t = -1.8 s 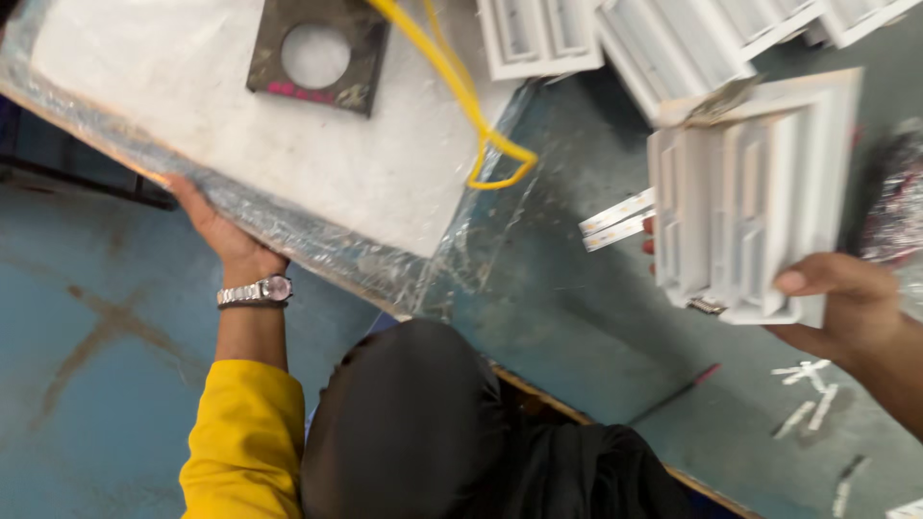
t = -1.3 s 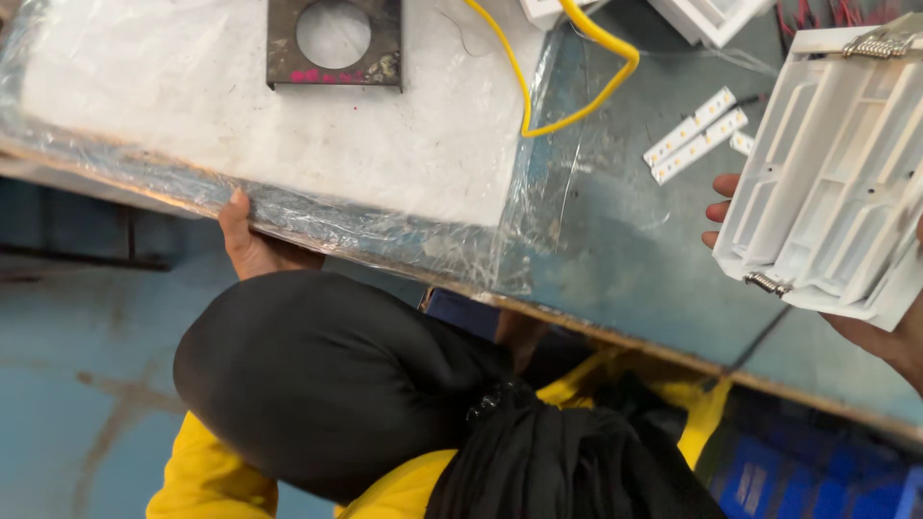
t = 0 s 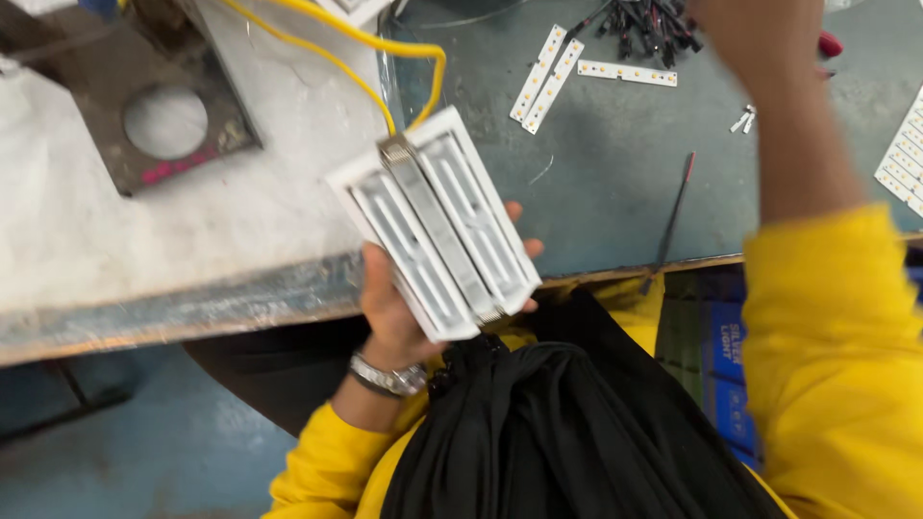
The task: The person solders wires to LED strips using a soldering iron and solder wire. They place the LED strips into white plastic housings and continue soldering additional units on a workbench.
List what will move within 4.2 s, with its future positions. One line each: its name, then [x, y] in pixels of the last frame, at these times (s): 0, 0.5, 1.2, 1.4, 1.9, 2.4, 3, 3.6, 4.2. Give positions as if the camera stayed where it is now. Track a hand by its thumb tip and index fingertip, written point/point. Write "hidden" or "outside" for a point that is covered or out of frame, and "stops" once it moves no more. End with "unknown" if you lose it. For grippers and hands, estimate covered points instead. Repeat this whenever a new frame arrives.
white plastic light housing with metal spring clips: [437, 228] [463, 214] [484, 243] [480, 243] [480, 250] [479, 252] [474, 254] [473, 261] [477, 265]
black connector wire with red tip: hidden hidden [662, 298] [652, 299] [620, 311] [615, 312] [612, 321] [622, 322] [606, 316]
left hand: [359, 244]/[471, 178] [377, 207]/[493, 170] [416, 243]/[519, 203] [412, 245]/[520, 205] [411, 248]/[522, 212] [411, 249]/[521, 213] [405, 256]/[513, 214] [412, 275]/[516, 225] [419, 280]/[516, 227]

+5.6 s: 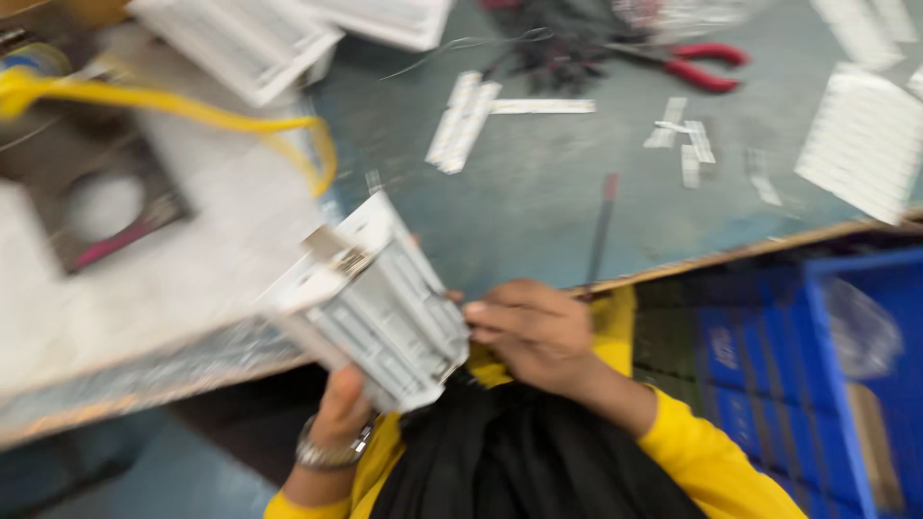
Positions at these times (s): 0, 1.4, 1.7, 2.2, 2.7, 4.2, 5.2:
white plastic light housing with metal spring clips: [375, 303] [275, 320] [268, 352] [284, 254] [270, 226] [319, 203] [324, 192]
black connector wire with red tip: hidden [304, 269] [338, 284] [348, 244] [345, 236] [328, 155] [323, 146]
left hand: [353, 371]/[390, 311] [215, 333]/[231, 296] [254, 320]/[238, 327] [243, 227]/[253, 222] [242, 254]/[212, 209] [429, 285]/[345, 206] [442, 264]/[347, 190]
right hand: [476, 331]/[477, 309] [390, 299]/[351, 244] [362, 278]/[339, 261] [378, 251]/[375, 237] [375, 236]/[378, 227] [257, 139]/[276, 139] [254, 135]/[269, 137]

